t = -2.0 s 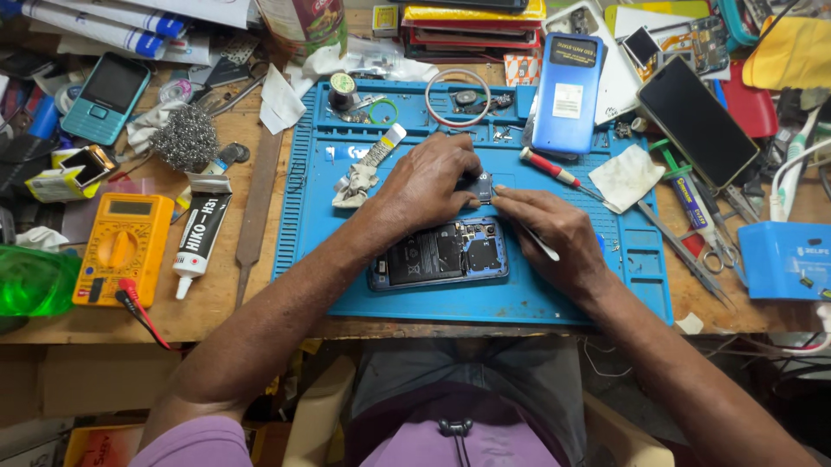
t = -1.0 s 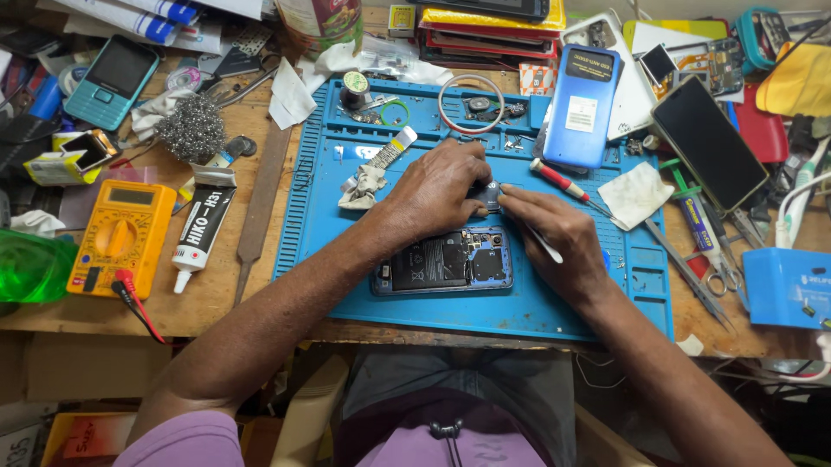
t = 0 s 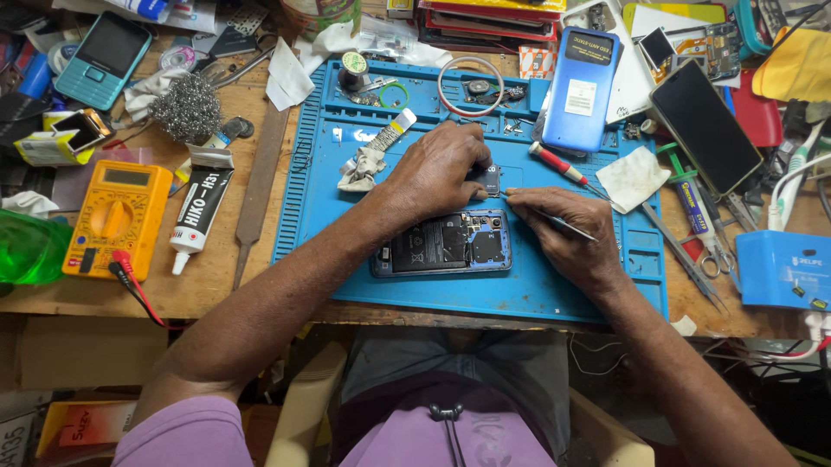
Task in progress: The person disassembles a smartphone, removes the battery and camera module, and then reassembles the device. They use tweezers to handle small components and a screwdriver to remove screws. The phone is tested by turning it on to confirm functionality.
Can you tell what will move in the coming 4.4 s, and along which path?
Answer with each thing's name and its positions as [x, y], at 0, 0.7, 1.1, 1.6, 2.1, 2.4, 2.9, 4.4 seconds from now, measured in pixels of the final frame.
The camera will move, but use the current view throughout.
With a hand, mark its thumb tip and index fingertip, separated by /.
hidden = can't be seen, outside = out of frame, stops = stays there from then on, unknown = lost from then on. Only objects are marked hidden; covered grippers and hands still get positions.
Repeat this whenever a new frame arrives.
metal tweezers: [558, 221] [575, 201] [574, 206] [550, 231] [539, 232] [537, 226] [540, 221] [578, 166]
left hand: [484, 200]/[484, 168] [493, 192]/[486, 146] [470, 211]/[504, 157] [487, 203]/[491, 160] [488, 205]/[491, 164] [488, 204]/[490, 165] [490, 203]/[492, 164] [488, 205]/[488, 156]
right hand: [519, 212]/[514, 199] [537, 194]/[535, 176] [537, 200]/[534, 182] [515, 219]/[512, 200] [515, 214]/[505, 191] [512, 209]/[505, 188] [511, 187]/[505, 172] [558, 153]/[542, 155]

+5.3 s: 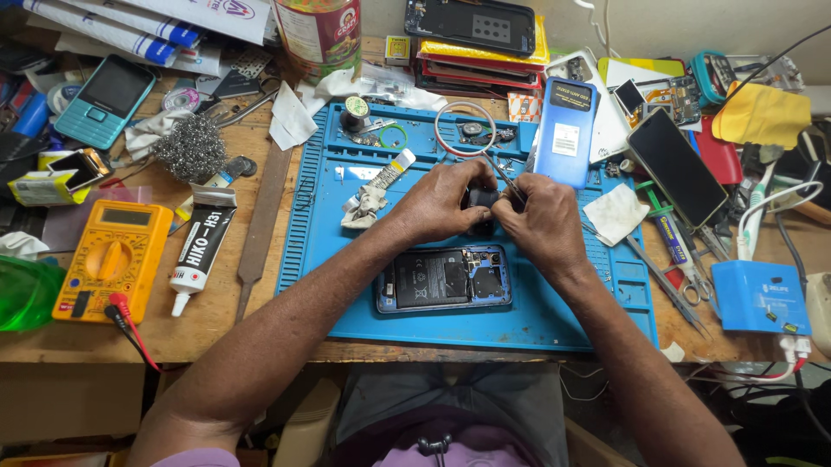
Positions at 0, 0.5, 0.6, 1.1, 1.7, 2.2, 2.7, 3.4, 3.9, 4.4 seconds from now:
black camera cover plate: [482, 208] [479, 211] [479, 210] [481, 205] [482, 199] [510, 201] [514, 202] [518, 211] [501, 214] [508, 217]
metal tweezers: [508, 180] [522, 176] [524, 175] [548, 187] [521, 199] [567, 191] [577, 231] [541, 267] [501, 235] hidden
left hand: [488, 215]/[491, 185] [488, 216]/[489, 188] [488, 216]/[490, 187] [488, 212]/[491, 181] [490, 194]/[489, 177] [484, 168]/[493, 179] [488, 168]/[494, 192] [496, 191]/[499, 199] [492, 191]/[496, 200] [485, 197]/[491, 199]
right hand: [501, 198]/[513, 204] [505, 197]/[506, 208] [508, 197]/[507, 207] [531, 211]/[537, 196] [511, 216]/[513, 223] [535, 208]/[530, 197] [541, 219]/[548, 203] [536, 233]/[537, 225] [492, 214]/[494, 199] [587, 209]/[576, 223]

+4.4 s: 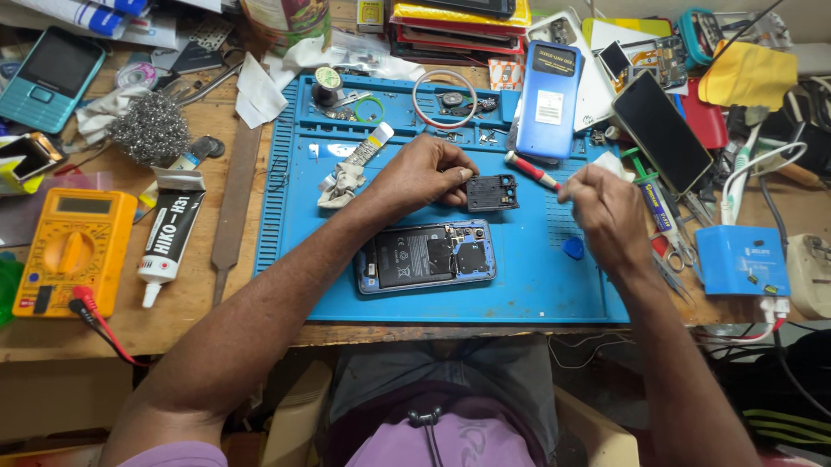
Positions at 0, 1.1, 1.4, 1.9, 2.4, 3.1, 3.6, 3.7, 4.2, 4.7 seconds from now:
black camera cover plate: [492, 193] [489, 197] [492, 193] [488, 206] [488, 208] [488, 211] [486, 210] [487, 208] [459, 122] [410, 76]
metal tweezers: hidden [538, 198] [545, 192] [540, 203] [546, 202] [539, 204] [541, 201] [543, 201] [549, 201] [551, 216]
left hand: [467, 173]/[475, 175] [493, 189]/[492, 187] [494, 188]/[496, 183] [489, 191]/[488, 187] [484, 187]/[481, 188] [480, 193]/[473, 192] [492, 194]/[479, 202] [495, 176]/[491, 189] [451, 117]/[458, 117] [396, 67]/[405, 80]
right hand: [573, 182]/[562, 197] [510, 204]/[502, 208] [521, 202]/[512, 199] [511, 211]/[506, 215] [514, 209]/[509, 207] [507, 211]/[504, 210] [511, 213]/[506, 210] [513, 210]/[510, 206] [522, 209]/[533, 181] [566, 231]/[570, 210]

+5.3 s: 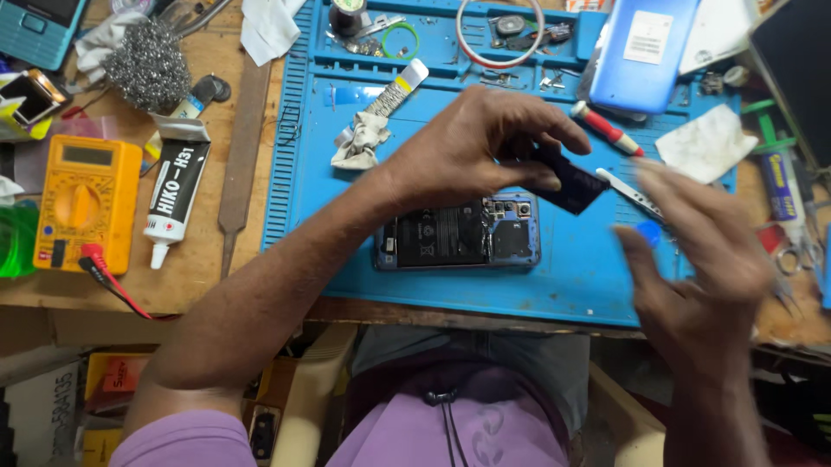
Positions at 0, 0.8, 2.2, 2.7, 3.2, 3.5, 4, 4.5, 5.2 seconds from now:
opened blue smartphone: [457, 232] [457, 232] [458, 261] [460, 242] [456, 208] [469, 203] stops
black camera cover plate: [561, 178] [693, 244] [682, 247] [666, 235] [661, 236] stops
left hand: [557, 185]/[583, 146] [523, 301]/[547, 228] [541, 258]/[537, 242] [471, 293]/[486, 217] [522, 262]/[538, 224] [520, 245]/[537, 232] [539, 242]/[540, 237] [538, 243]/[544, 233] [542, 241]/[542, 230]
right hand: [622, 242]/[643, 200] [692, 252]/[727, 233] [686, 252]/[704, 238] [671, 251]/[699, 226] [667, 245]/[693, 220] [667, 241]/[695, 213] [664, 243]/[692, 215] stops

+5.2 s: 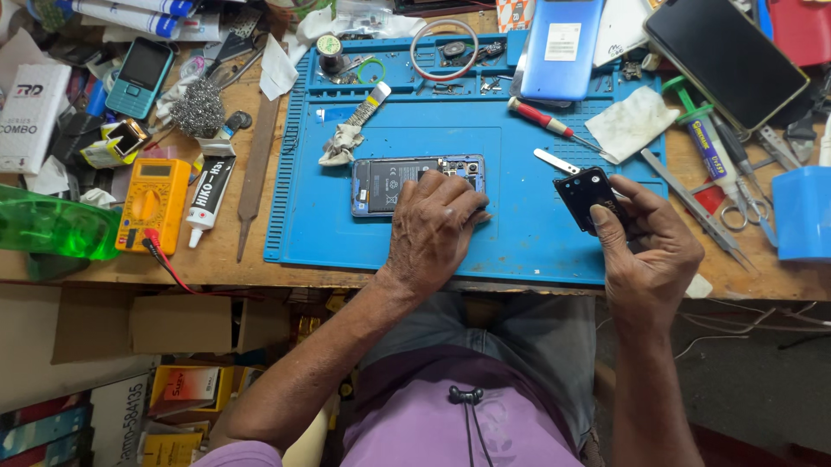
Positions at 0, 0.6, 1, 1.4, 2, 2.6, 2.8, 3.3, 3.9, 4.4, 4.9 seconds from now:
opened blue smartphone: [418, 187] [418, 187] [418, 187] [418, 187] [418, 187] [418, 187] [418, 187] [418, 187] [429, 185] [456, 179] [478, 178]
black camera cover plate: [590, 200] [587, 200] [586, 200] [576, 224] [639, 217] [609, 188] [608, 194] [601, 197] [607, 191] [629, 187] [485, 125]
left hand: [488, 216]/[484, 205] [478, 209]/[480, 190] [458, 216]/[464, 216] [463, 272]/[481, 229] [489, 252]/[514, 204] [482, 210]/[501, 172] [493, 242]/[510, 216] [441, 222]/[448, 143] [432, 228]/[434, 144] [437, 170]/[452, 141] [459, 174]/[472, 129]
right hand: [594, 210]/[615, 181] [592, 209]/[614, 180] [592, 211]/[609, 181] [577, 240]/[590, 206] [633, 232]/[633, 204] [615, 199]/[636, 171] [615, 202]/[635, 174] [609, 207]/[632, 174] [611, 201]/[642, 167] [629, 196]/[648, 160] [500, 126]/[491, 99]

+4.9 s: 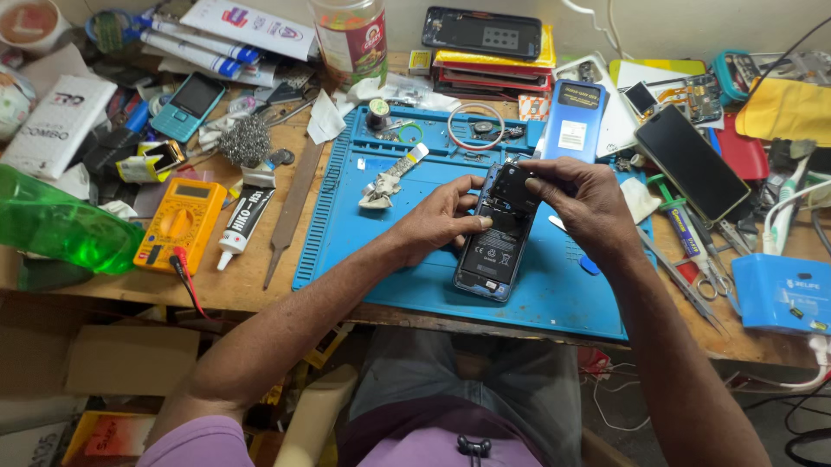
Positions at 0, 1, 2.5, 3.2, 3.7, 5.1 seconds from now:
opened blue smartphone: [499, 231] [501, 234] [501, 237] [514, 206] [511, 190] [499, 173]
black camera cover plate: [515, 187] [515, 190] [515, 196] [521, 165] [504, 153] hidden
left hand: [489, 224]/[497, 190] [488, 190]/[501, 192] [501, 181]/[501, 194] [513, 152]/[516, 159] [497, 147]/[500, 150] [448, 120]/[513, 116]
right hand: [528, 189]/[521, 168] [515, 219]/[522, 173] [538, 186]/[531, 185] [542, 161]/[536, 158] [480, 212]/[523, 156] [524, 193]/[541, 164]

